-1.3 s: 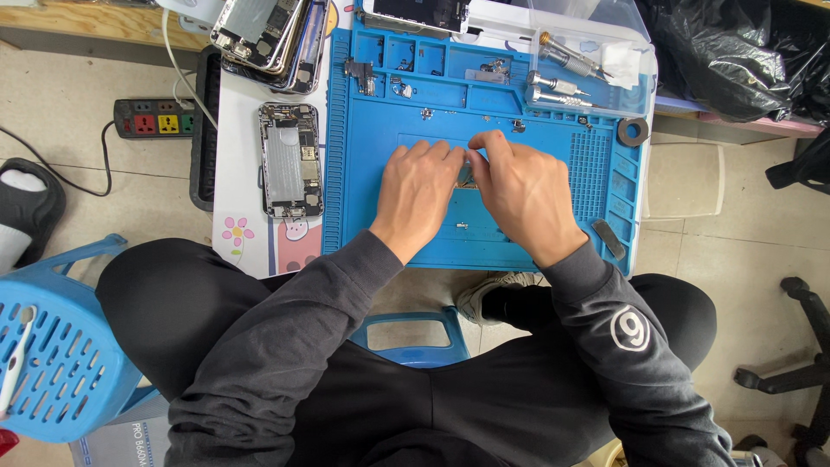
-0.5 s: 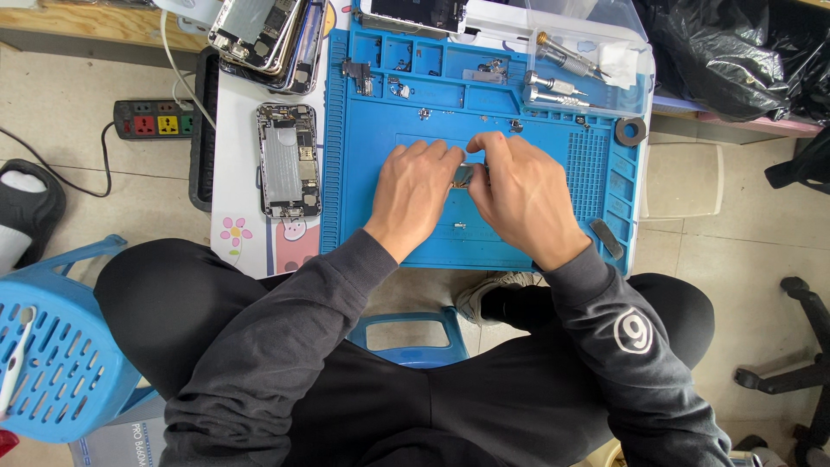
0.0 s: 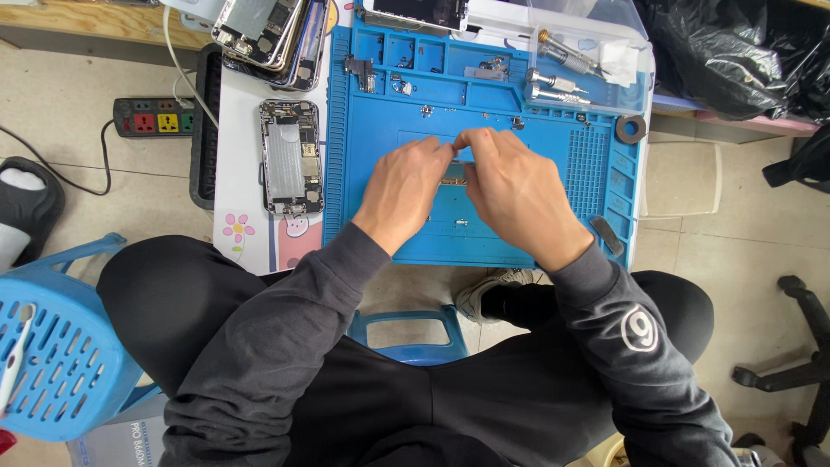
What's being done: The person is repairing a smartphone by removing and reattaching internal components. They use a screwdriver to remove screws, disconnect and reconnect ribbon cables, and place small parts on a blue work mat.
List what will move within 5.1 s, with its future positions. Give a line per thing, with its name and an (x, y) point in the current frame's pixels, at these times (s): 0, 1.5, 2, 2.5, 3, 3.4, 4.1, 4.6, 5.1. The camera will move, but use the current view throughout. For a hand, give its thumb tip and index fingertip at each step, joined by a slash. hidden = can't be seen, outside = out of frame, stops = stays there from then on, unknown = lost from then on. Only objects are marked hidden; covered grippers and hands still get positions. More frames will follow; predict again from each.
blue-grey precision screwdriver: hidden (490, 171) (490, 170) (489, 171) (486, 175) (477, 183) stops
left hand: (434, 165)/(445, 158) (433, 180)/(445, 156) (434, 179)/(446, 157) (435, 178)/(446, 158) (435, 179)/(446, 156) (434, 179)/(447, 157) (441, 192)/(451, 157) stops
right hand: (474, 164)/(463, 149) (480, 156)/(474, 148) (478, 159)/(474, 154) (476, 163)/(475, 154) (482, 161)/(485, 154) (472, 168)/(473, 167) (472, 172)/(473, 170) (473, 174)/(479, 177) (475, 172)/(484, 181)

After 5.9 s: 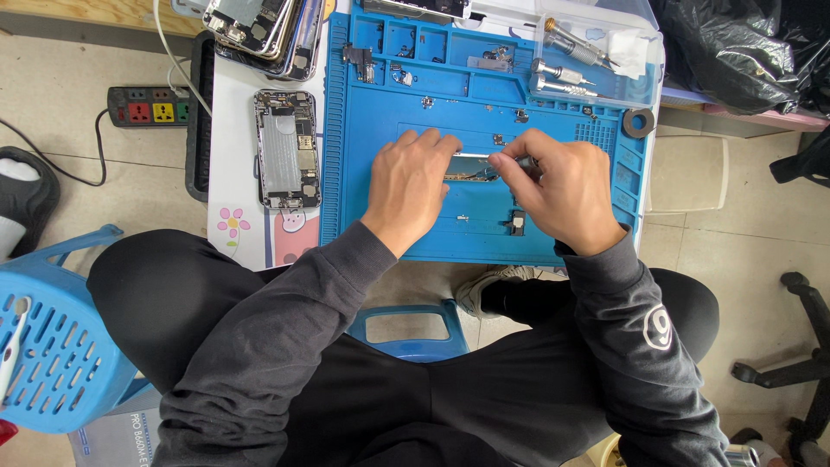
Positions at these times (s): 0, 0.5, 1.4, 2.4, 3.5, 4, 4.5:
blue-grey precision screwdriver: (508, 165) (537, 160) (478, 184) (504, 168) (490, 176) stops
right hand: (506, 155)/(509, 165) (538, 137)/(538, 157) (483, 190)/(484, 176) (487, 159)/(489, 165) (479, 169)/(482, 178) stops

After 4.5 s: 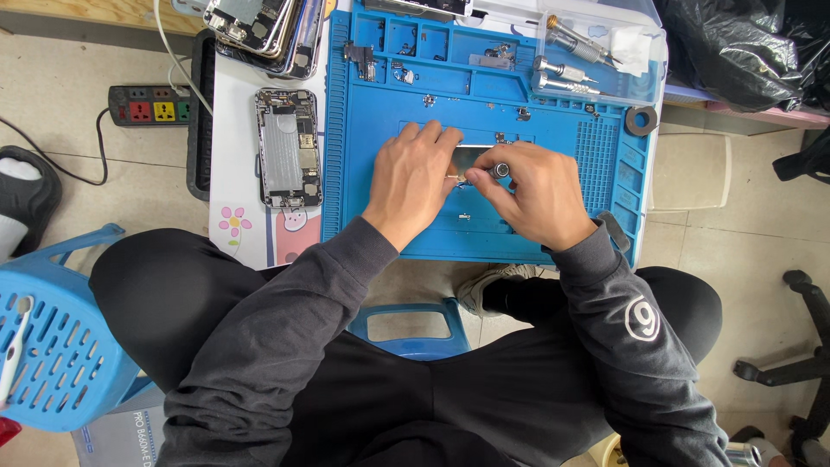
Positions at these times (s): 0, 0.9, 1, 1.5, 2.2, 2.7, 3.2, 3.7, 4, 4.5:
blue-grey precision screwdriver: (489, 175) (493, 174) (493, 174) (486, 179) (489, 180) (485, 181) (468, 186) (456, 183) (455, 183) (560, 137)
left hand: (449, 181)/(456, 141) (449, 177)/(459, 150) (449, 177)/(459, 150) (448, 174)/(459, 148) (450, 181)/(460, 149) (450, 180)/(461, 148) (439, 169)/(456, 144) stops
right hand: (477, 168)/(480, 175) (479, 167)/(481, 174) (477, 168)/(480, 174) (473, 173)/(475, 178) (473, 175)/(475, 178) (482, 181)/(483, 183) (468, 190)/(467, 181) (462, 191)/(468, 181) (462, 191)/(466, 178) (519, 138)/(513, 140)

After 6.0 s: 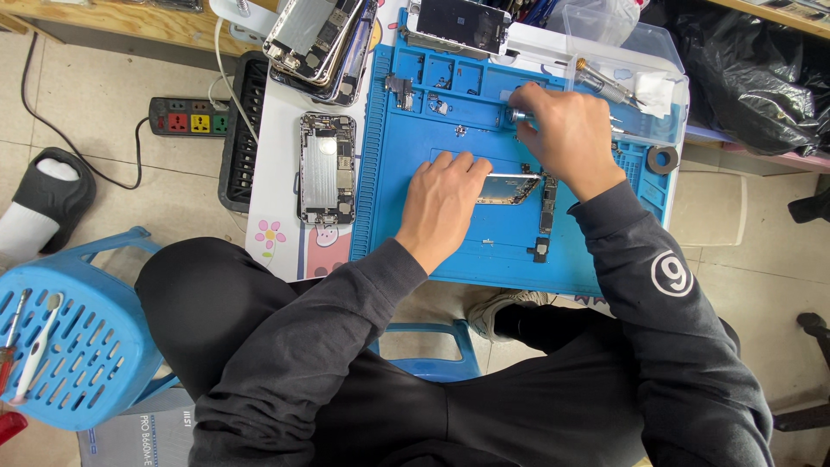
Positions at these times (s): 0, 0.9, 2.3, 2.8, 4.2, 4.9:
blue-grey precision screwdriver: (519, 117) (520, 104) (536, 217) (551, 210) (577, 127) (552, 123)
left hand: (459, 181)/(477, 174) (458, 181)/(479, 176) (467, 201)/(483, 177) (467, 199)/(484, 176) (487, 191)/(479, 192) (486, 188)/(477, 195)
right hand: (532, 119)/(519, 104) (520, 108)/(525, 101) (521, 211)/(515, 218) (539, 200)/(530, 208) (561, 128)/(576, 125) (557, 118)/(567, 125)

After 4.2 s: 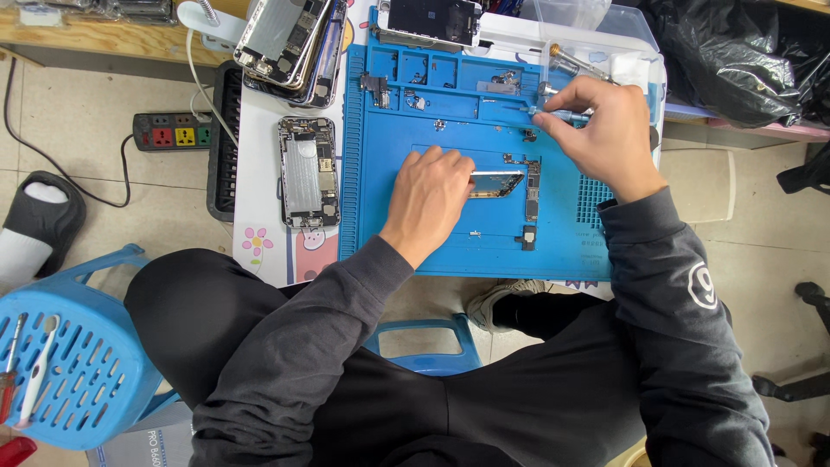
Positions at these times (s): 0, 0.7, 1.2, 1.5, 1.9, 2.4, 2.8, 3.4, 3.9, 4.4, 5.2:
blue-grey precision screwdriver: (551, 113) (527, 111) (520, 108) (524, 109) (534, 106) (638, 98) (627, 108) (619, 111) (593, 101) hidden hidden
right hand: (536, 115)/(550, 111) (532, 106)/(543, 112) (524, 107)/(528, 110) (528, 110)/(529, 109) (530, 107)/(531, 102) (619, 117)/(624, 107) (601, 115)/(624, 112) (593, 115)/(614, 110) (583, 100)/(588, 91) (533, 126)/(525, 114) (537, 117)/(522, 109)

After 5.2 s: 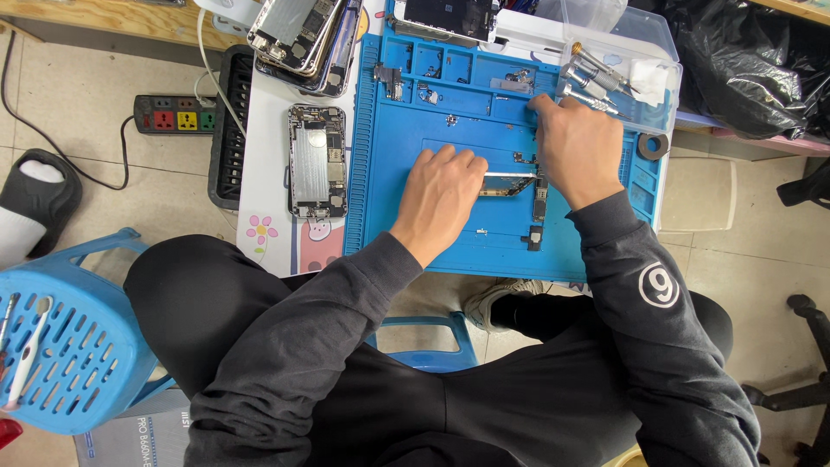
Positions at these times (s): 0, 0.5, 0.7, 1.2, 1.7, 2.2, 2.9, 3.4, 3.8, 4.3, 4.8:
blue-grey precision screwdriver: hidden hidden hidden (559, 105) (570, 142) (553, 187) (513, 196) (514, 194) (524, 204) (615, 131) (563, 103)
left hand: (479, 180)/(476, 175) (478, 178)/(474, 175) (479, 177)/(474, 175) (468, 171)/(466, 191) (467, 180)/(476, 173) stops
right hand: (552, 117)/(537, 108) (561, 118)/(541, 111) (561, 114)/(538, 105) (563, 114)/(550, 95) (583, 142)/(562, 130) (559, 173)/(543, 181) (512, 185)/(504, 197) (511, 184)/(503, 195) (504, 204)/(501, 206) (597, 125)/(604, 113) (555, 102)/(557, 98)

